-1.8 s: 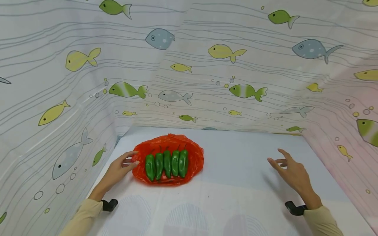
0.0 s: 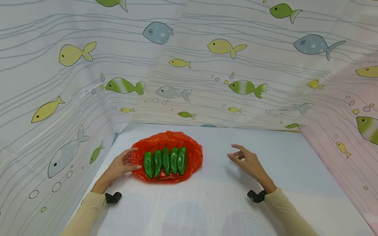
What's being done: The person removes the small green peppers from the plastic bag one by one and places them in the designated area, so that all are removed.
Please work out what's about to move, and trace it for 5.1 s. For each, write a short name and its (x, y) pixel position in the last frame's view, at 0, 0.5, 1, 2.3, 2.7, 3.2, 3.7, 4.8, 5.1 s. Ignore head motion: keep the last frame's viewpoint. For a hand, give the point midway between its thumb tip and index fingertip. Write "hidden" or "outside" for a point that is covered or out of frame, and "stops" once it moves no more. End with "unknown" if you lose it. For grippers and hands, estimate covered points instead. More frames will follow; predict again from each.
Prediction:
right hand: (227, 151) (216, 150) (205, 150) (176, 151) (175, 151) (177, 150) (176, 151) (174, 151) (173, 153)

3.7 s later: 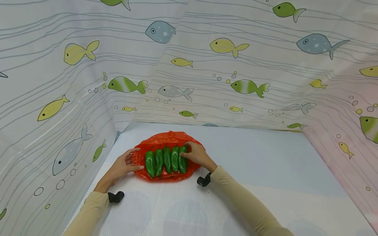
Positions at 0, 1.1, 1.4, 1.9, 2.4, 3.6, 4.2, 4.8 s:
small green pepper: (182, 159) (182, 159) (181, 161) (181, 162) (184, 162) (195, 158) (204, 156) (215, 156)
right hand: (178, 150) (176, 151) (174, 152) (174, 154) (177, 152) (190, 148) (198, 147) (211, 145)

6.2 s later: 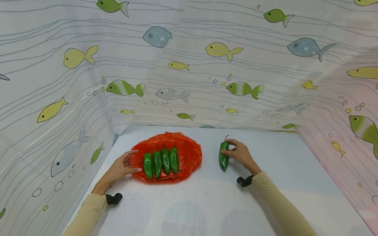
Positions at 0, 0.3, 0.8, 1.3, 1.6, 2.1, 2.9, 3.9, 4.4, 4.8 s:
right hand: (220, 147) (221, 147) (220, 146) (220, 146) (221, 145) (221, 140) (214, 138) (198, 139) (187, 143) (179, 147)

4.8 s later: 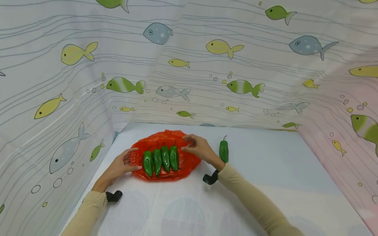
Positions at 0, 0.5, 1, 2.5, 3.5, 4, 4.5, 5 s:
right hand: (179, 145) (172, 145) (170, 146) (168, 150) (167, 150) (168, 150) (170, 152) (172, 152)

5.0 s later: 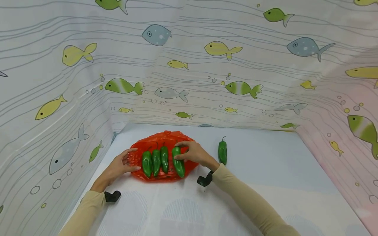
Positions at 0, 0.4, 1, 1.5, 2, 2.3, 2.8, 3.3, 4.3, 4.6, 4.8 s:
small green pepper: (178, 161) (182, 158) (192, 153) (200, 151) (210, 150) (217, 150) (227, 150) (235, 149) (238, 154) stops
right hand: (171, 153) (175, 149) (185, 144) (195, 142) (206, 141) (212, 140) (223, 140) (232, 140) (235, 144) stops

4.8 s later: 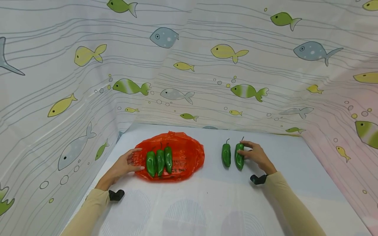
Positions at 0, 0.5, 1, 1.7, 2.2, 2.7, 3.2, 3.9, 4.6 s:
right hand: (236, 147) (235, 147) (235, 148) (236, 142) (228, 140) (217, 140) (205, 140) (186, 144) (171, 150)

